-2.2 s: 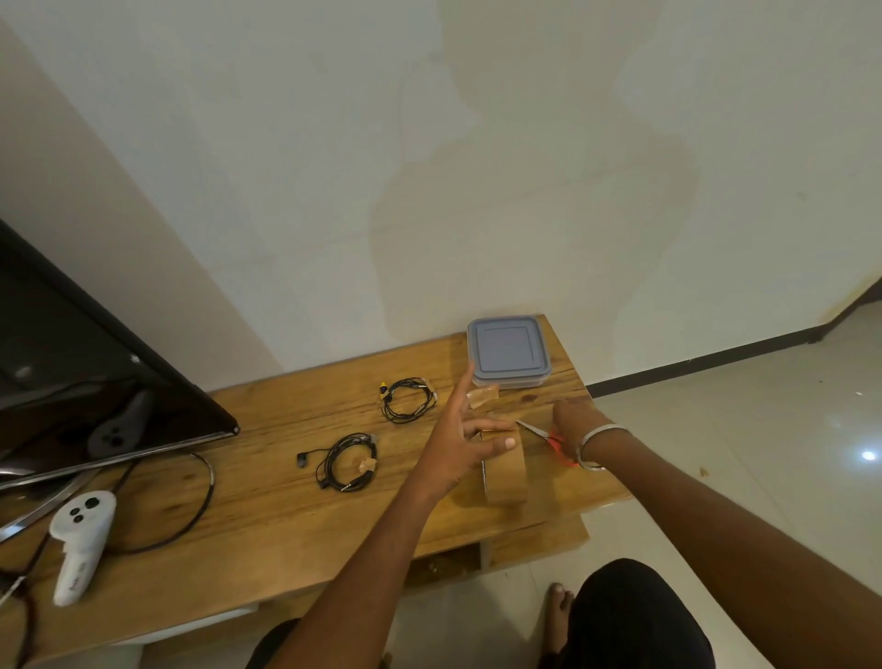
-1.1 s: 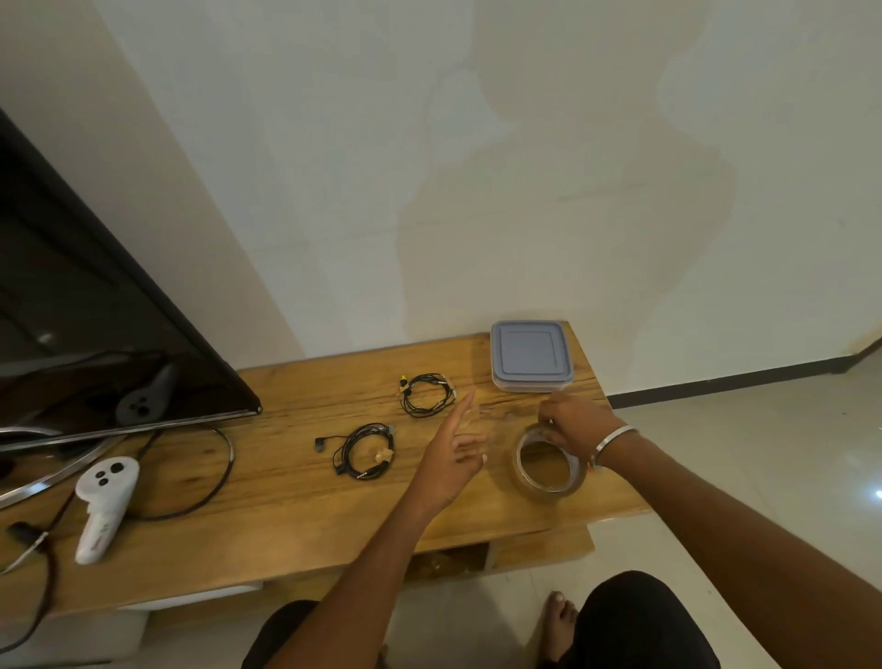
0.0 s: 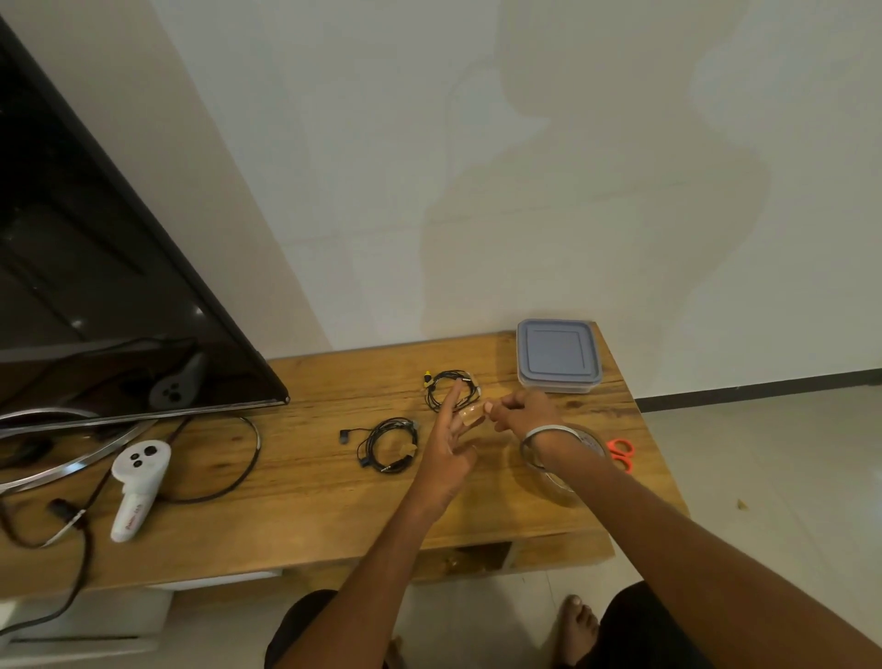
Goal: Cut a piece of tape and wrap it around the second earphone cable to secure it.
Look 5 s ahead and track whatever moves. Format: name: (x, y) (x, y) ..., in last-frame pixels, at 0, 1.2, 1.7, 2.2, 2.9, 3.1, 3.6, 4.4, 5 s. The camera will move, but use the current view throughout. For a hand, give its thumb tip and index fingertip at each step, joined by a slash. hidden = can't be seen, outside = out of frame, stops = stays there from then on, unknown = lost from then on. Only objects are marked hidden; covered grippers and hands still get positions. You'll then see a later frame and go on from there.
small piece of brown tape: (471, 414) (485, 411) (483, 401) (493, 386) (489, 395) (488, 397) (491, 402) (499, 395) (503, 390)
coiled earphones with yellow tips: (451, 390) (457, 397) (458, 407) (478, 412) (483, 428) (485, 429) (488, 435) (494, 433) (502, 440)
left hand: (478, 454)/(464, 385) (444, 380)/(446, 372) (449, 388)/(457, 379) (477, 381)/(486, 378) (470, 398)/(488, 400) (474, 399)/(489, 407) (491, 408)/(490, 405) (500, 404)/(520, 389) (506, 408)/(511, 405)
right hand: (485, 404)/(490, 412) (491, 408)/(495, 410) (493, 396)/(496, 399) (495, 378)/(501, 382) (489, 388)/(498, 384) (489, 390)/(499, 386) (491, 395)/(501, 388) (500, 395)/(508, 394) (507, 403)/(502, 406)

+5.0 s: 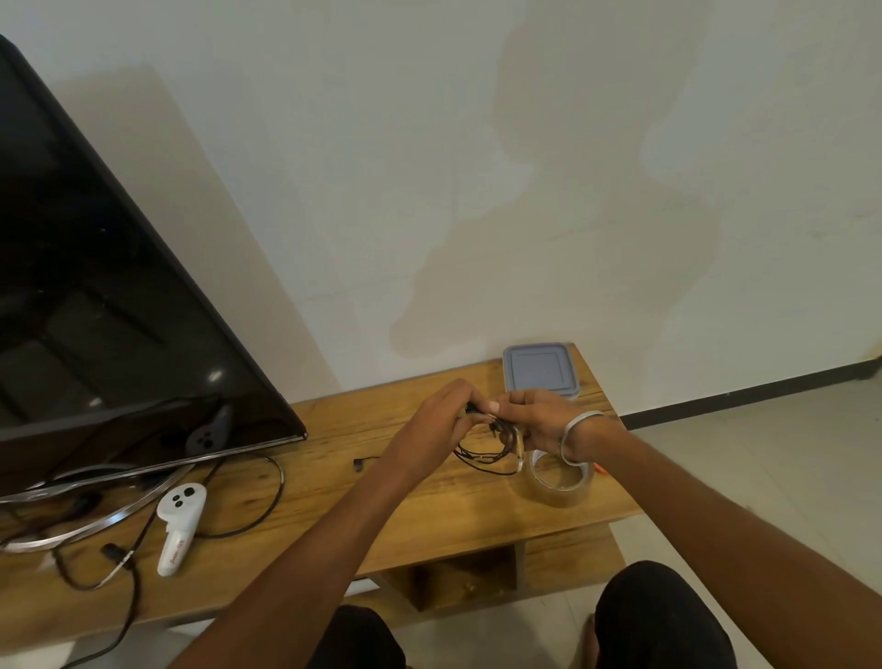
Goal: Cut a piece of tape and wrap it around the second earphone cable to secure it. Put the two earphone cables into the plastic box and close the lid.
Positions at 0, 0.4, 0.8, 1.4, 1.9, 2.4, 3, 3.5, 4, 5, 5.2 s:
coiled earphones with yellow tips: (487, 443) (479, 433) (480, 435) (482, 437) (482, 440) (487, 450) (479, 459) (470, 461) stops
clear plastic box: (540, 379) (540, 379) (540, 379) (540, 379) (540, 379) (540, 379) (540, 379) (540, 379) (540, 379) (491, 397) (464, 423)
blue-grey square lid: (539, 370) (539, 370) (539, 370) (539, 370) (539, 370) (539, 370) (539, 370) (539, 370) (539, 370) (490, 386) (461, 413)
left hand: (486, 415)/(488, 410) (478, 403)/(475, 398) (477, 405)/(472, 402) (481, 412)/(478, 408) (478, 408)/(475, 412) (481, 419)/(480, 422) (456, 430)/(455, 412) (444, 456)/(455, 442) (467, 480)/(481, 482) (455, 479)/(468, 481) (443, 479)/(455, 482)
right hand: (485, 410)/(484, 415) (490, 411)/(488, 392) (486, 416)/(485, 397) (493, 420)/(486, 423) (485, 427)/(486, 420) (485, 424)/(494, 430) (484, 427)/(482, 431) (482, 444)/(474, 426) (552, 400)/(549, 382) (526, 397)/(527, 386) (498, 416)/(496, 406)

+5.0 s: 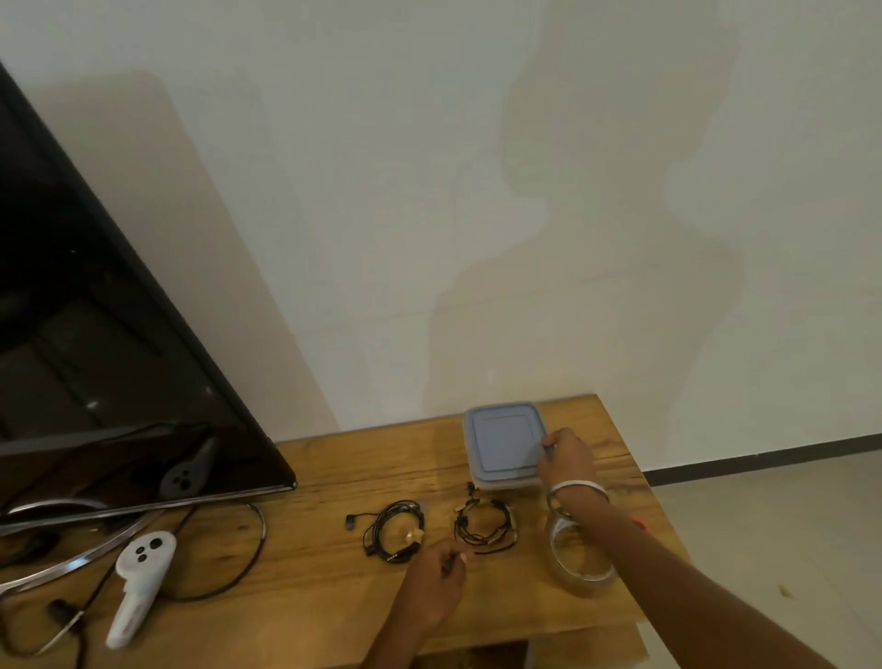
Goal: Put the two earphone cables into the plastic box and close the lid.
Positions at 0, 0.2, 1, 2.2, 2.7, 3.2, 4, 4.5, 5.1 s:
coiled earphones with yellow tips: (485, 523) (485, 523) (485, 523) (502, 467) (500, 471) (500, 471) (500, 471) (500, 471) (492, 473)
coiled black earphones: (395, 531) (395, 531) (357, 489) (361, 489) (361, 489) (361, 489) (361, 489) (370, 496) (370, 511)
clear plastic box: (506, 454) (475, 485) (427, 504) (448, 519) stops
blue-grey square lid: (506, 441) (472, 474) (423, 494) (443, 509) (437, 515) (434, 503) (564, 449) (553, 453) (554, 452)
left hand: (462, 553)/(476, 556) (448, 553)/(462, 557) (389, 525)/(382, 492) (411, 514)/(415, 511) (405, 561)/(409, 540) (405, 557)/(410, 545) (338, 484)/(333, 481) (351, 500)/(346, 498) (341, 514)/(343, 514)
right hand: (546, 458)/(548, 445) (515, 481)/(513, 467) (459, 502)/(463, 486) (523, 454)/(526, 441) (409, 557)/(410, 533) (408, 541)/(415, 530) (614, 443)/(616, 443) (603, 453)/(607, 459) (496, 455)/(505, 443)

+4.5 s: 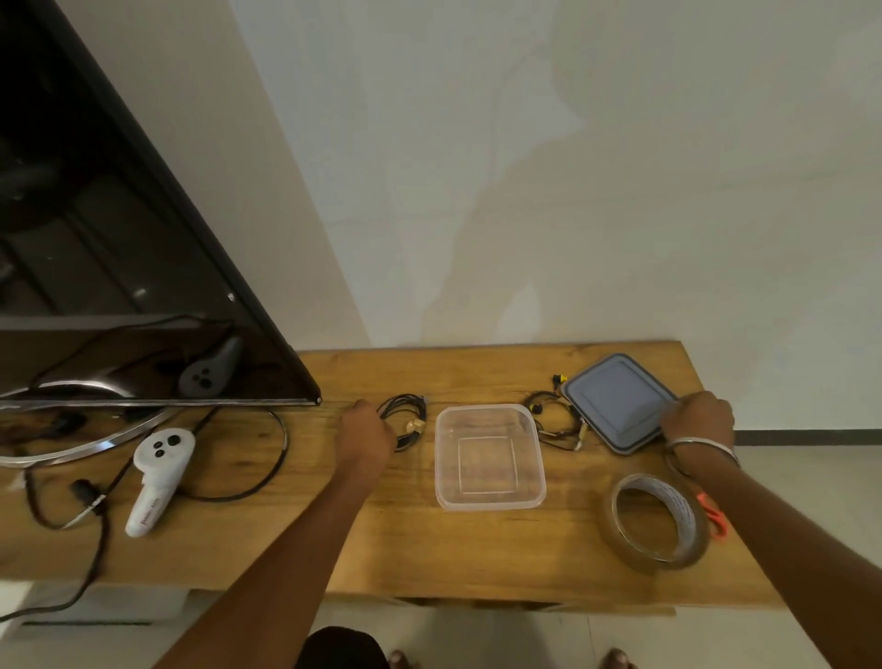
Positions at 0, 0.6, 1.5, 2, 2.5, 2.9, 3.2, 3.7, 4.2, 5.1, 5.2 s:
coiled earphones with yellow tips: (554, 418) (547, 417) (563, 386) (549, 414) (496, 441) (479, 462) (492, 465) (492, 465) (492, 465) hidden hidden
coiled black earphones: (401, 421) (399, 436) (436, 405) (492, 469) (489, 478) (481, 475) (481, 475) (481, 475) (481, 475) hidden hidden
blue-grey square lid: (622, 403) (629, 404) (629, 404) (629, 404) (629, 404) (629, 404) (629, 404) (617, 400) (592, 353) (492, 445) (493, 446)
left hand: (380, 423)/(374, 419) (368, 436)/(370, 436) (409, 399)/(411, 397) (470, 460)/(467, 457) (453, 430)/(454, 439) (437, 442)/(427, 439) (433, 454)/(435, 457) (435, 456)/(440, 455) (439, 458)/(440, 454) (450, 452)/(456, 468) (449, 454)/(453, 469)
right hand: (685, 411)/(686, 418) (550, 396)/(561, 384) (590, 378)/(590, 361) (587, 393)/(577, 389) (528, 420)/(527, 418) (494, 441)/(500, 447) (550, 412)/(540, 419) (589, 429)/(606, 412) (602, 377)/(610, 361) (547, 441)/(544, 440) (547, 447)/(544, 441)

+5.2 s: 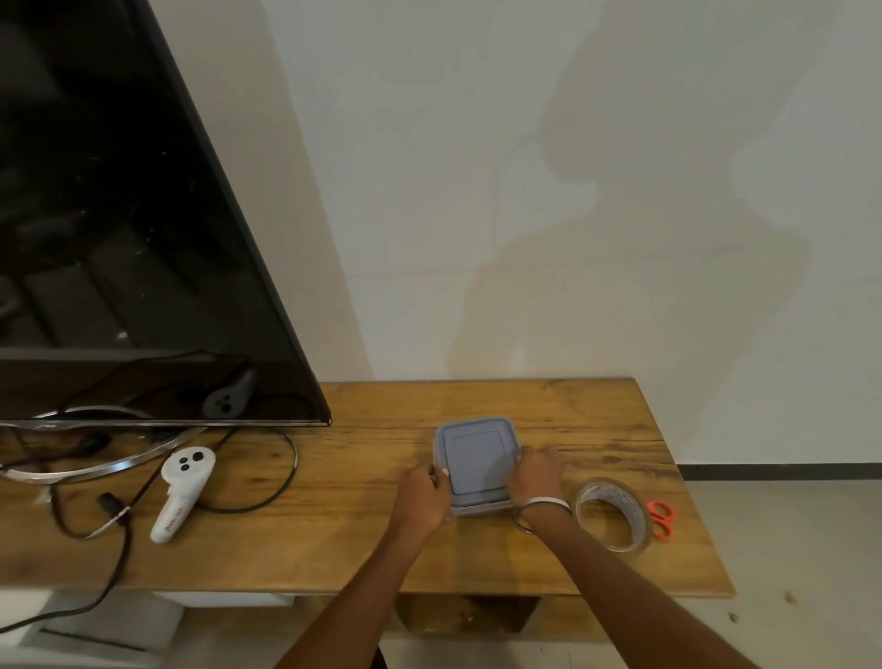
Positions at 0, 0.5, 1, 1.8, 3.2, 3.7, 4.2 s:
orange-handled scissors: (657, 520) (657, 520) (657, 520) (657, 520) (657, 520) (644, 515) (583, 514)
roll of brown tape: (611, 519) (611, 519) (611, 519) (611, 519) (611, 519) (596, 524) (547, 493)
clear plastic box: (480, 473) (478, 473) (478, 473) (483, 462) (577, 420) stops
blue-grey square lid: (478, 459) (478, 459) (477, 464) (483, 452) (580, 409) stops
left hand: (441, 468)/(445, 478) (444, 463)/(446, 479) (447, 467)/(445, 476) (450, 458)/(449, 465) (546, 442)/(545, 466) (578, 520)/(551, 485) (530, 491)/(501, 458)
right hand: (523, 463)/(521, 460) (521, 467)/(518, 451) (519, 463)/(522, 450) (516, 444)/(526, 464) (653, 453)/(646, 459) (636, 518)/(637, 503) (571, 513)/(581, 498)

